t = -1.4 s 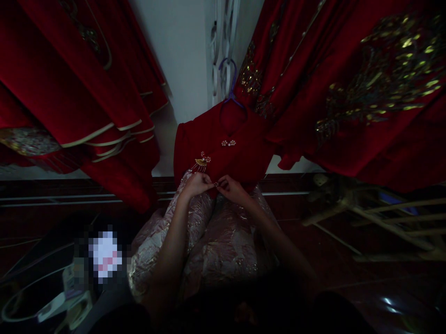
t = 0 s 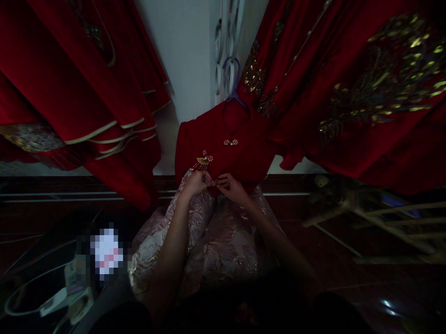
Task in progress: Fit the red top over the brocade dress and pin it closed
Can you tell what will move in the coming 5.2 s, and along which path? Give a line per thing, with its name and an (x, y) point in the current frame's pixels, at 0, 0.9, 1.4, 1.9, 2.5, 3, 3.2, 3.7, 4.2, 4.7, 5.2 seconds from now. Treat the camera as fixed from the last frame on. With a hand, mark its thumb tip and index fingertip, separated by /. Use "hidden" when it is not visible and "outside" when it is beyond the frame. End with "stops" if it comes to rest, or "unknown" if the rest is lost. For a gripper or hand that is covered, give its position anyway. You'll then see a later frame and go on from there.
red top with floral clasps: (224, 147) (225, 146) (226, 148) (225, 146) (225, 147) (225, 147) (225, 147) (224, 147) (226, 148) (234, 154) (238, 155)
left hand: (214, 184)/(210, 182) (219, 176)/(219, 174) (204, 159)/(207, 159) (204, 159)/(205, 158) (205, 159)/(206, 159) (203, 160)/(204, 159) (203, 160)/(206, 159) (204, 160)/(206, 159) (211, 154)/(213, 158) (232, 155)/(236, 144) (234, 147)/(233, 146)
right hand: (218, 187)/(219, 179) (221, 186)/(228, 180) (221, 189)/(225, 187) (217, 193)/(221, 187) stops

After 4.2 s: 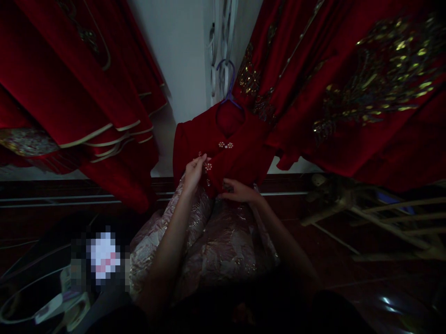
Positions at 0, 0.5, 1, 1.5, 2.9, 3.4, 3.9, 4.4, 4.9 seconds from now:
red top with floral clasps: (222, 148) (229, 155) (233, 156) (234, 155) (222, 125) (218, 123) (221, 126) (199, 185) (199, 185)
pink brocade dress: (211, 238) (211, 238) (211, 238) (211, 238) (211, 238) (211, 238) (218, 231) (219, 228) (218, 226)
left hand: (208, 155)/(210, 159) (229, 155)/(232, 144) (231, 147)/(230, 146) (232, 146)/(234, 147) unknown
right hand: (219, 197)/(220, 192) (234, 201)/(232, 199) (234, 201)/(234, 197) (236, 182)/(235, 178) (252, 137)/(253, 122) (257, 129)/(259, 123) (260, 132)/(264, 130) (270, 125)/(267, 127) (283, 135)/(281, 136)

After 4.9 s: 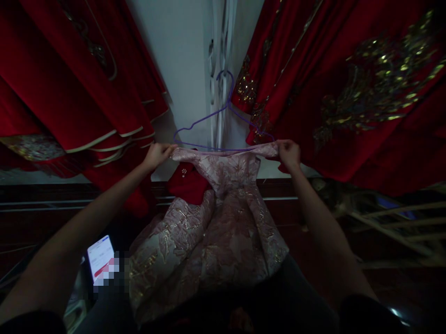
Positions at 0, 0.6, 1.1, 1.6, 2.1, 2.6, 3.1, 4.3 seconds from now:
left hand: (177, 147)/(173, 155) (232, 158)/(230, 155) (222, 171)/(217, 168) (225, 172)/(221, 170) (244, 169)/(240, 169) (199, 141)/(198, 142) (175, 146)/(178, 148) (181, 134)/(183, 136)
right hand: (280, 141)/(278, 142) (282, 159)/(280, 157) (290, 157)/(288, 156) (282, 143)/(278, 143) (267, 127)/(265, 128) (263, 131)/(267, 133) (264, 128)/(268, 133) (265, 127)/(267, 134)

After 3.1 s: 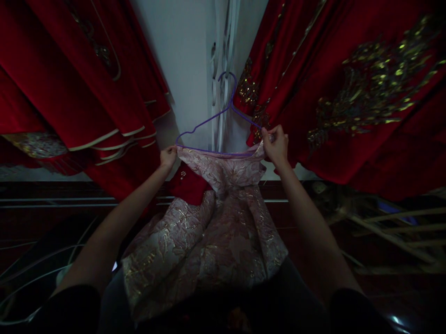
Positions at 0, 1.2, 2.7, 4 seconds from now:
red top with floral clasps: (188, 186) (188, 186) (189, 160) (188, 158)
left hand: (176, 146)/(178, 148) (182, 135)/(184, 136) (205, 109)/(200, 115) (201, 111)/(205, 122)
right hand: (264, 129)/(268, 135) (265, 129)/(267, 135) (266, 128)/(267, 140) (224, 142)/(231, 142)

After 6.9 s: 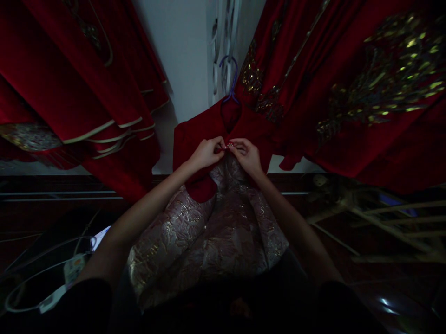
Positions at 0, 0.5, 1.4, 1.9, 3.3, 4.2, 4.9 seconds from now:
red top with floral clasps: (224, 136) (224, 137) (224, 143) stops
left hand: (224, 153)/(226, 150) (227, 153)/(227, 152) (238, 172)/(236, 168) (253, 177)/(251, 168) (201, 161)/(199, 159) (199, 155)/(203, 157) (205, 161)/(204, 158)
right hand: (230, 147)/(230, 142) (229, 150)/(230, 143) (252, 161)/(252, 158) (256, 161)/(254, 154) (231, 175)/(233, 170) (208, 159)/(211, 156) (209, 156)/(209, 154)

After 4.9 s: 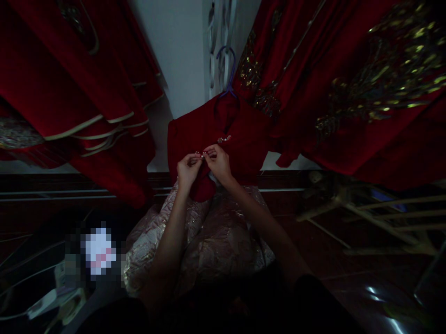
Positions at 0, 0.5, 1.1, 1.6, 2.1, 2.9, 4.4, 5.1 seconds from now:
left hand: (202, 158)/(200, 156) (192, 175)/(198, 173) (214, 190)/(210, 181) (198, 173)/(198, 166) (202, 177)/(199, 166) (209, 182)/(208, 179) (208, 181)/(210, 179) (211, 183)/(209, 179)
right hand: (206, 154)/(205, 152) (226, 174)/(224, 172) (223, 182)/(226, 179) (233, 174)/(238, 170) (233, 175)/(238, 171) (215, 178)/(216, 177) stops

